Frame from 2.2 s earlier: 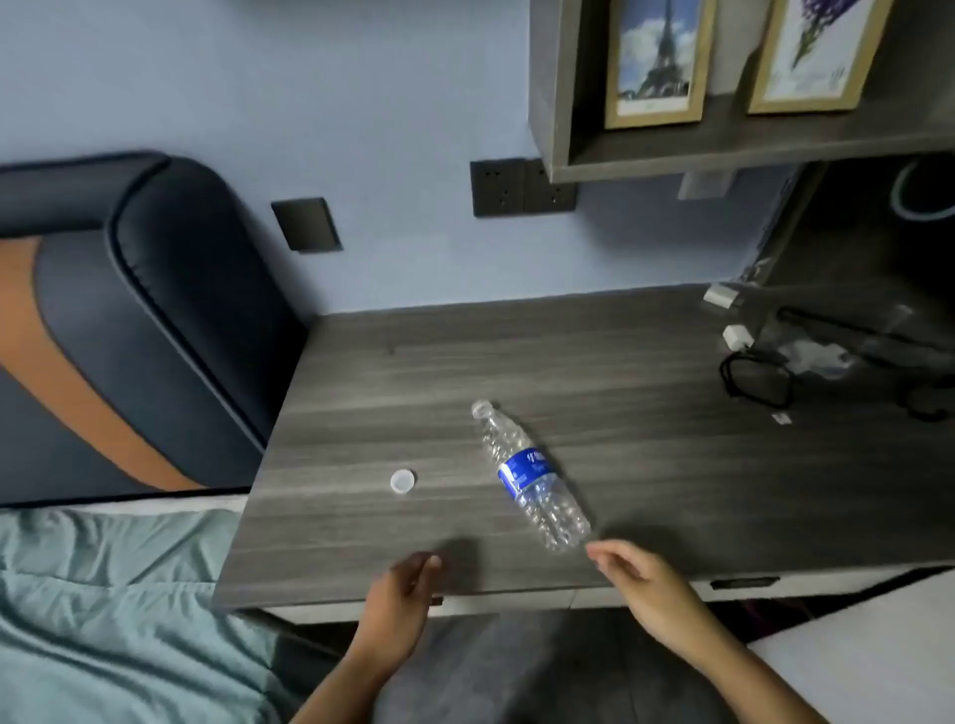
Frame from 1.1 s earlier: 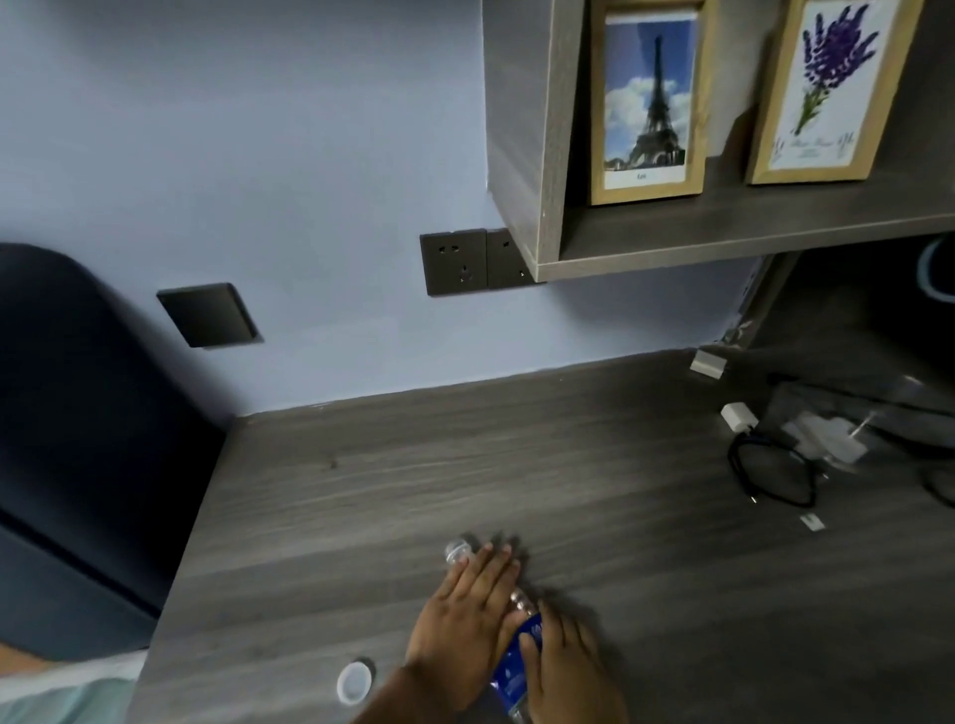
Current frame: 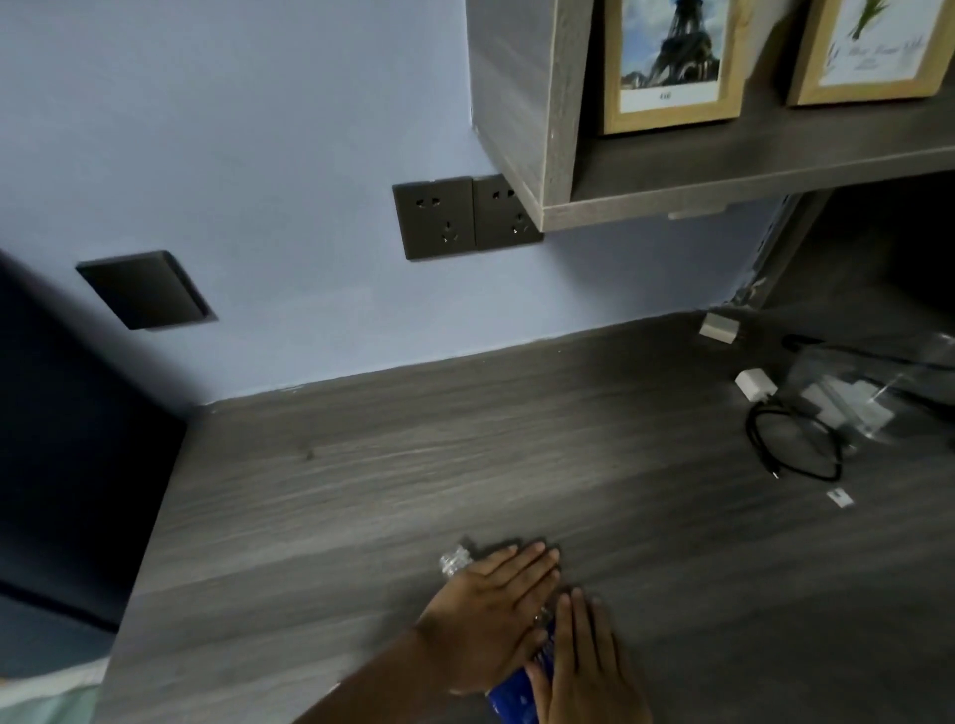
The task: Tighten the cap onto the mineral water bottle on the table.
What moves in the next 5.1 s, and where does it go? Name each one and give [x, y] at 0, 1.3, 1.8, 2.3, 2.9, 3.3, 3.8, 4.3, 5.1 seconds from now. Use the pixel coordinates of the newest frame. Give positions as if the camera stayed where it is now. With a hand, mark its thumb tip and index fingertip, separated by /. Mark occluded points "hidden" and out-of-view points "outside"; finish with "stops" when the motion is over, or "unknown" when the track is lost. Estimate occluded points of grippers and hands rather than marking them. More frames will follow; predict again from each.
clear plastic water bottle with blue label: [522, 684] [534, 722] outside outside outside outside outside outside outside
small white bottle cap: [339, 700] [339, 700] [339, 700] [342, 704] [362, 657] [358, 701] [358, 716] [369, 721] outside
left hand: [545, 643]/[549, 587] [556, 653]/[508, 655] [533, 659]/[528, 622] [367, 707]/[346, 649] [372, 698]/[372, 639] [363, 695]/[383, 693] outside/[384, 678] outside/[398, 711] outside
right hand: [535, 626]/[566, 619] [521, 698]/[531, 671] [497, 723]/outside [514, 723]/outside outside outside/[528, 701] outside/[534, 721] outside outside

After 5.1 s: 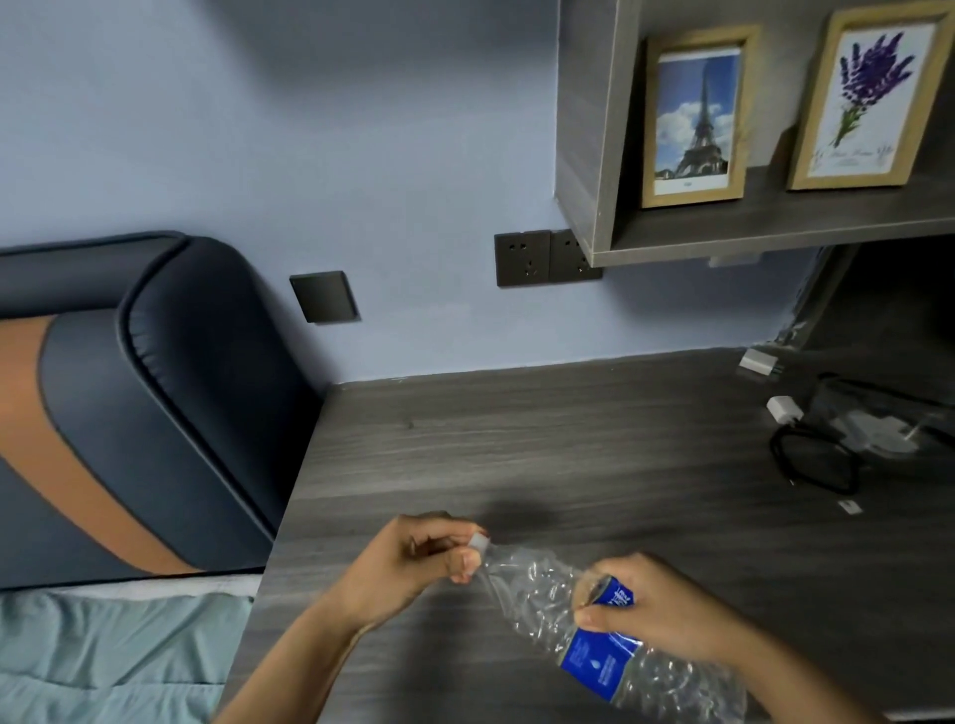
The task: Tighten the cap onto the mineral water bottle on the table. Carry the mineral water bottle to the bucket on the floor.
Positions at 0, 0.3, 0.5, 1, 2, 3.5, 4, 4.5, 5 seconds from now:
clear plastic water bottle with blue label: [603, 639] [596, 635] [601, 661] outside outside hidden hidden hidden hidden
small white bottle cap: [477, 545] [477, 538] [482, 552] [537, 597] outside hidden hidden hidden hidden
left hand: [476, 552]/[485, 543] [475, 536]/[492, 530] [477, 549]/[490, 542] [505, 660]/[511, 689] outside outside unknown
right hand: [571, 618]/[575, 620] [586, 672]/[575, 617] [608, 692]/[603, 669] outside outside unknown

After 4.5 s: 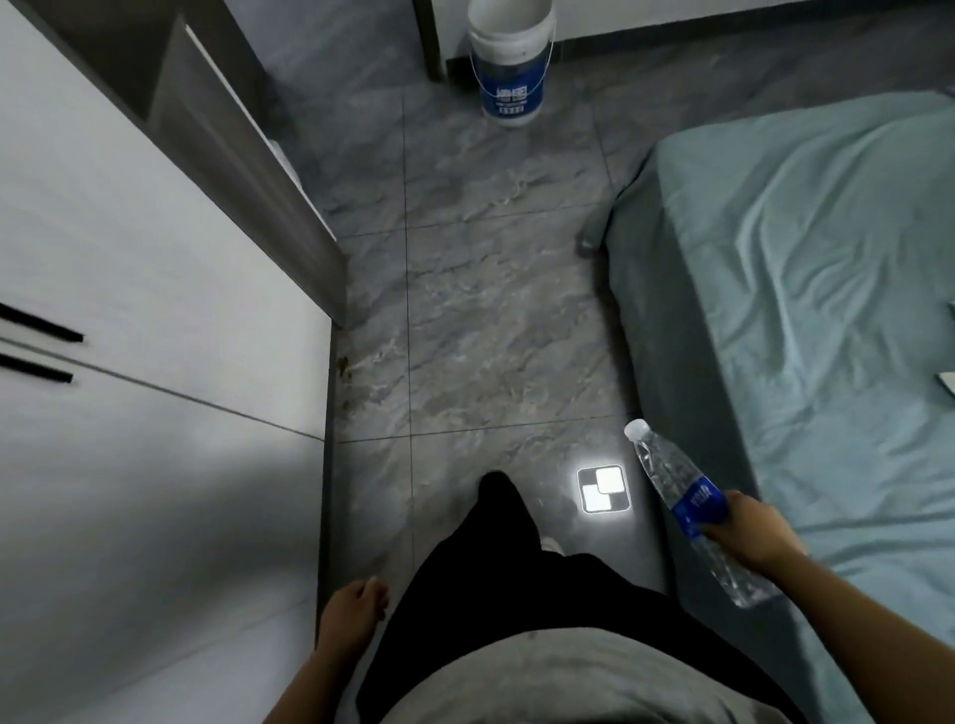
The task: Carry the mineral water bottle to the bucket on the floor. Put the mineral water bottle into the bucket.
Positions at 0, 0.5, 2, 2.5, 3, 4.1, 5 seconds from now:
clear plastic water bottle with blue label: [700, 509] [681, 390] [610, 51] outside outside [518, 13] [505, 97]
small white bottle cap: [637, 430] [637, 331] [586, 34] outside outside outside hidden
left hand: [377, 582]/[385, 615] [385, 342]/[393, 358] [409, 41]/[417, 42] [409, 8]/[417, 9] outside [468, 11]/[471, 20] [470, 10]/[471, 16]
right hand: [701, 528]/[715, 519] [677, 409]/[690, 406] [607, 54]/[612, 63] outside outside [520, 8]/[521, 14] [508, 91]/[511, 96]

